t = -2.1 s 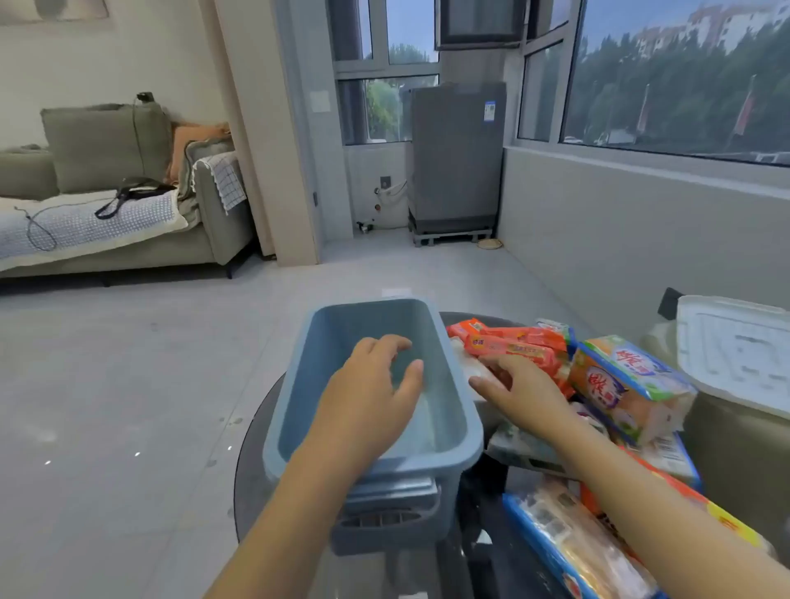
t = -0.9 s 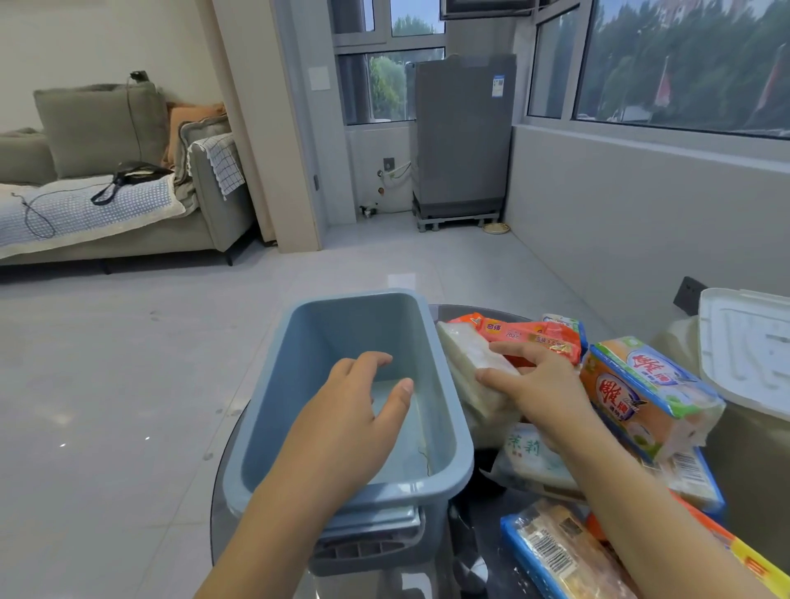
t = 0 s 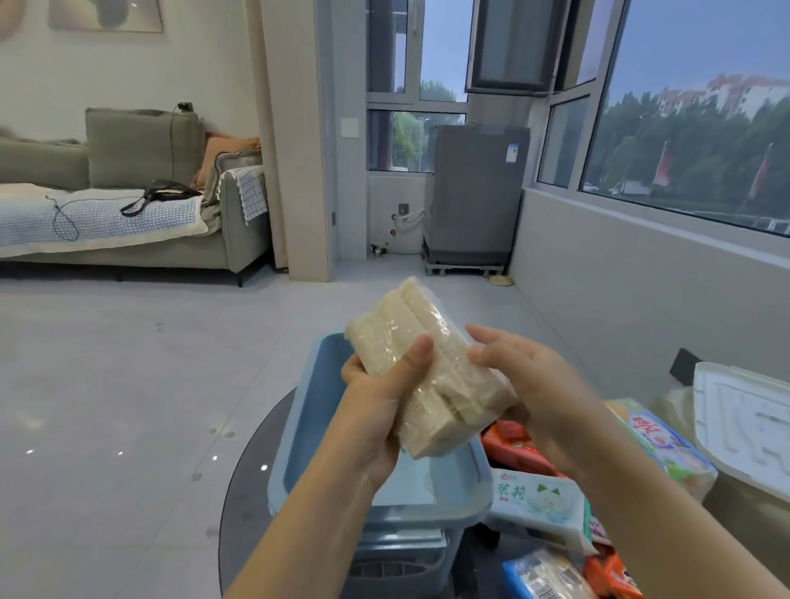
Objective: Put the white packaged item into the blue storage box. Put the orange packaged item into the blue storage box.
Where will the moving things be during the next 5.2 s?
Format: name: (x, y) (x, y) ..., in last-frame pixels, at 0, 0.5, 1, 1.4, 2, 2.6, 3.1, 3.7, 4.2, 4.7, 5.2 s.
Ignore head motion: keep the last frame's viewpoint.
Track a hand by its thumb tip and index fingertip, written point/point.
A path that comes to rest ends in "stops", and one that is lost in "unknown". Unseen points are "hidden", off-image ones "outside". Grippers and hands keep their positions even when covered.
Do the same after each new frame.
white plastic-wrapped soap pack: (428, 367) (389, 367) (393, 371) (398, 391) (375, 440) (350, 432) (344, 436) stops
left hand: (431, 343)/(408, 338) (379, 329)/(378, 330) (362, 341)/(378, 341) (337, 358)/(336, 330) (319, 388)/(309, 351) (320, 387)/(309, 350) (317, 392)/(304, 353) (335, 370)/(323, 344) (495, 392)/(517, 385) (550, 412)/(539, 392) (517, 405)/(518, 404)
right hand: (460, 358)/(451, 329) (380, 359)/(389, 369) (386, 360)/(393, 363) (378, 370)/(402, 376) (348, 418)/(378, 409) (356, 403)/(357, 416) (355, 411)/(351, 425) (365, 373)/(358, 376) (545, 397)/(523, 388) (584, 419)/(564, 407) (541, 404)/(529, 400)

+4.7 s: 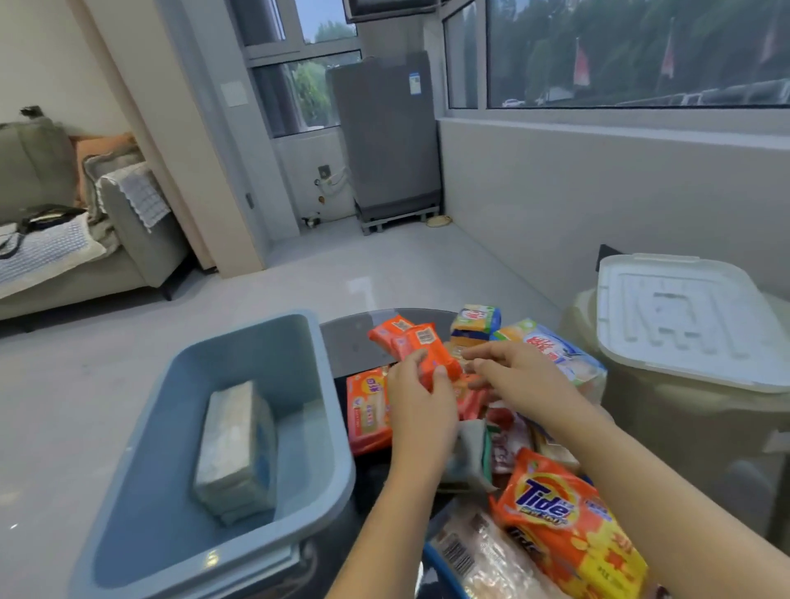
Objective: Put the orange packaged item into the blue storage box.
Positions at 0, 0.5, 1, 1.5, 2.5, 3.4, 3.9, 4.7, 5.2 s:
orange soap pack with barcode: (427, 352) (425, 353) (428, 377) (427, 367) (323, 348) (230, 475) (198, 495) (234, 503) (239, 514)
left hand: (438, 360)/(429, 340) (418, 358)/(424, 355) (431, 378)/(429, 394) (428, 370)/(425, 367) (278, 358)/(297, 304) (142, 440)/(133, 395) (161, 458)/(143, 407) (147, 455)/(134, 406) (160, 461)/(151, 407)
right hand: (474, 357)/(455, 350) (440, 351)/(433, 348) (446, 358)/(440, 350) (440, 355)/(441, 346) (317, 335)/(327, 298) (201, 475)/(230, 482) (179, 481)/(193, 515) (226, 512)/(244, 519) unknown

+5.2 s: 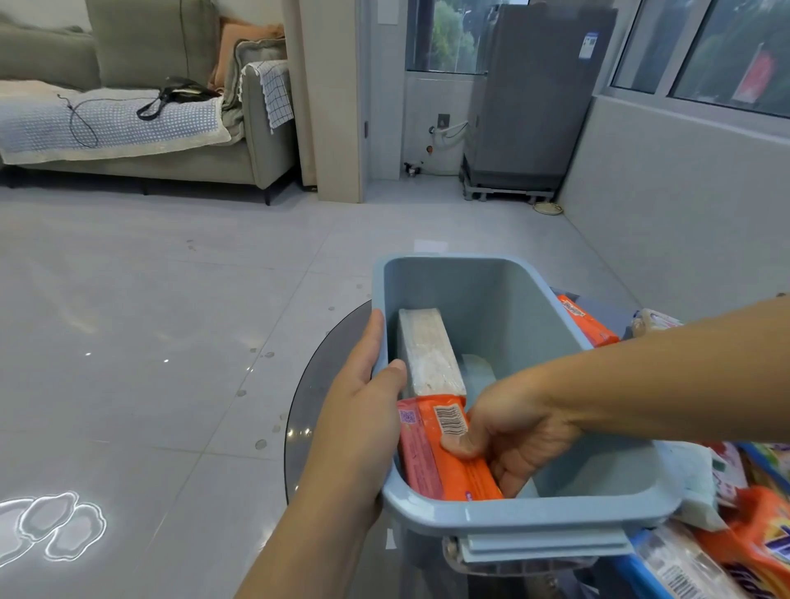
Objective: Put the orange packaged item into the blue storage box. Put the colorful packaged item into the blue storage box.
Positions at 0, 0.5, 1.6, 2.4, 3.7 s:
white plastic-wrapped soap pack: (430, 354) (430, 354) (413, 352) (430, 360) (430, 360)
colorful green-and-blue soap multipack: (772, 461) (772, 461) (772, 461) (772, 461) (778, 420)
left hand: (396, 365)/(392, 307) (393, 352)/(380, 297) (390, 361)/(383, 299) (494, 317)/(487, 265) outside

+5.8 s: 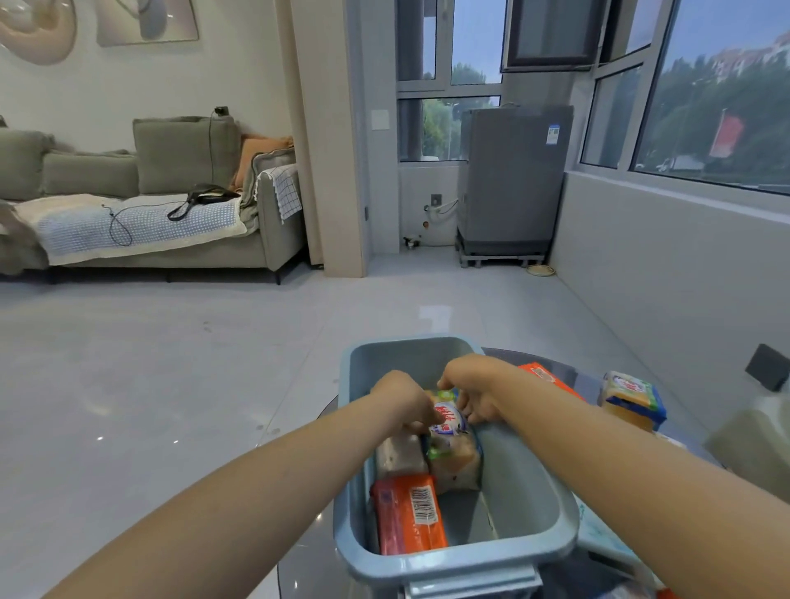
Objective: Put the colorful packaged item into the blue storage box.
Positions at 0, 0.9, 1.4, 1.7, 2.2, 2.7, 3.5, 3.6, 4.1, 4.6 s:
orange and yellow Tide soap pack: outside outside outside outside outside (594, 427) (464, 480) (462, 484) (471, 492) (475, 500)
left hand: (437, 414)/(429, 412) (596, 442)/(628, 449) (723, 563)/(727, 561) (735, 580)/(709, 552) (783, 512)/outside (583, 359)/(565, 357) (462, 441)/(470, 443) (462, 445)/(461, 441) (476, 458)/(458, 453) (477, 505)/(452, 460)
right hand: (446, 388)/(448, 398) (656, 452)/(635, 443) (761, 597)/(750, 568) (762, 595)/(759, 595) outside (643, 384)/(642, 392) (518, 439)/(516, 392) stops

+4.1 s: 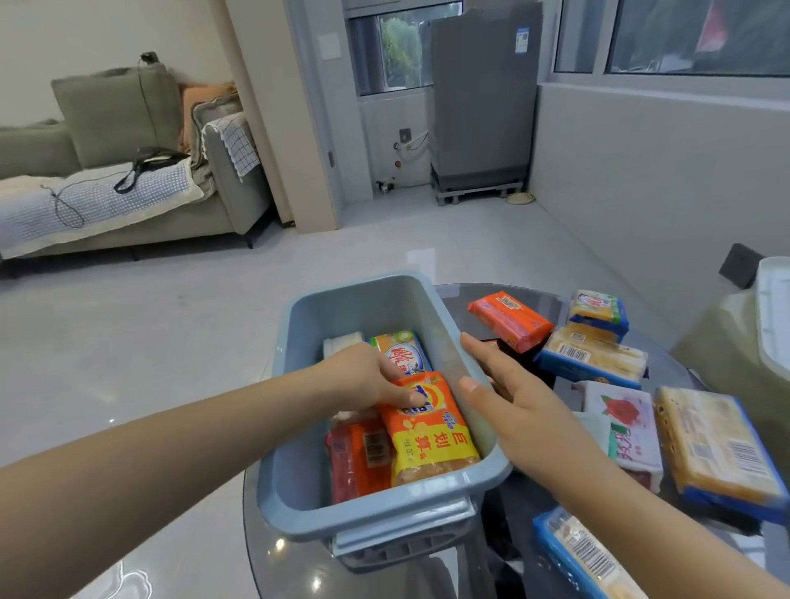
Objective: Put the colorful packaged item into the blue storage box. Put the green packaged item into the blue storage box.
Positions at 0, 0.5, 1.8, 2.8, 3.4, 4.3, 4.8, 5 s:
orange and yellow Tide soap pack: (428, 426) (434, 434) (433, 443) (424, 429) stops
pale green and white soap pack: (594, 432) (594, 432) (594, 432) hidden (568, 442) (625, 418) (615, 417) (632, 394)
white soap pack with red rose: (623, 424) (623, 424) (623, 424) (623, 424) (623, 424) (638, 447) (646, 460) (664, 442)
left hand: (427, 394)/(413, 391) (431, 439)/(409, 399) (449, 439)/(415, 397) (647, 397)/(656, 371) (543, 419)/(522, 393) (622, 436)/(598, 421) (604, 435)/(600, 417) (621, 415)/(614, 390)
right hand: (458, 371)/(457, 322) (458, 371)/(458, 318) (461, 377)/(468, 325) (632, 408)/(610, 396) (581, 431)/(586, 403) (614, 369)/(613, 385) (616, 378)/(618, 383) (644, 357)/(633, 357)

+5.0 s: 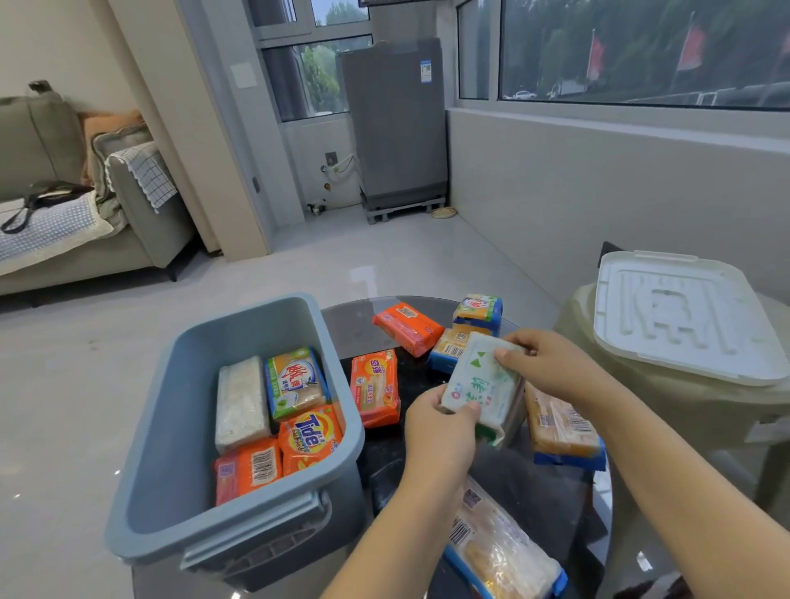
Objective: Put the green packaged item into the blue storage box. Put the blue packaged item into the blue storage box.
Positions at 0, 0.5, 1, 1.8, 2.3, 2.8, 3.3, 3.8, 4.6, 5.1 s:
pale green and white soap pack: (483, 380) (388, 288) (228, 341) (223, 376) (207, 374) stops
white soap pack with red rose: (509, 417) hidden hidden (224, 425) stops
clear soap pack with blue edges: (496, 547) (496, 547) (496, 547) (496, 547) (496, 547) (496, 547) (496, 547) (494, 548) (542, 410) (554, 396)
left hand: (474, 399)/(469, 379) (375, 319)/(359, 282) (206, 348)/(200, 340) (187, 377)/(155, 348) (173, 367)/(162, 341) (307, 375)/(318, 351) (468, 445)/(478, 420) (467, 503)/(446, 483) (524, 407)/(504, 374) (544, 391)/(530, 368)
right hand: (493, 348)/(488, 348) (401, 267)/(401, 244) (229, 322)/(236, 291) (222, 365)/(232, 382) (214, 345)/(230, 361) (371, 359)/(346, 356) (486, 438)/(472, 437) (485, 516)/(479, 496) (557, 391)/(554, 372) (579, 393)/(562, 378)

